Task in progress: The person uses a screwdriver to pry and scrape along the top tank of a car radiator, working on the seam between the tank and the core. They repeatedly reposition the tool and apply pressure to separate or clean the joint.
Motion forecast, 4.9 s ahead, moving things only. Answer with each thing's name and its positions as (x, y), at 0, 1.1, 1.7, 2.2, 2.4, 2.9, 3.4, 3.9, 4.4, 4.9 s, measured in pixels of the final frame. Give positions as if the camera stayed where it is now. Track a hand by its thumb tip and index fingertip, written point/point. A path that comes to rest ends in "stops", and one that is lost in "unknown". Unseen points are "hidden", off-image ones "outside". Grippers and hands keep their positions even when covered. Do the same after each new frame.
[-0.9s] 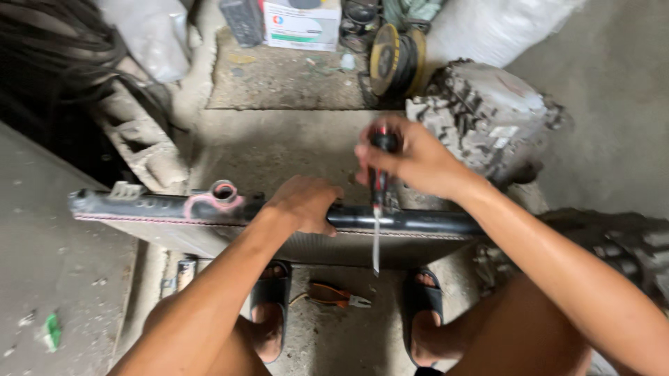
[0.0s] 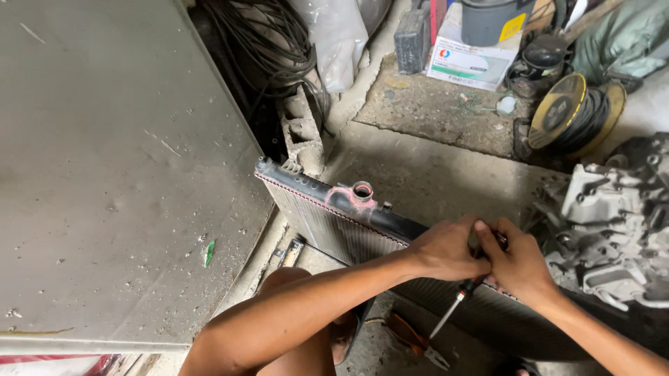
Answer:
red and black screwdriver: (468, 282) (329, 129) (262, 134) (372, 164) (434, 206) (448, 213) (509, 226) outside outside outside
car radiator with black top tank: (429, 266) (438, 267) (438, 269) (429, 258) (407, 247) (389, 253) (398, 259) (391, 258) (389, 250) (397, 236)
left hand: (489, 266)/(479, 229) (327, 68)/(332, 95) (252, 106)/(261, 130) (398, 145)/(383, 163) (463, 204)/(462, 197) (487, 196)/(486, 186) (523, 213)/(513, 183) (371, 263)/(386, 226) (379, 253)/(395, 226) (386, 239)/(400, 210)
right hand: (477, 226)/(479, 240) (458, 259)/(472, 217) (461, 255)/(475, 224) (452, 257)/(472, 223) (444, 266)/(464, 236) (429, 281)/(449, 254) (509, 252)/(494, 252) outside outside outside

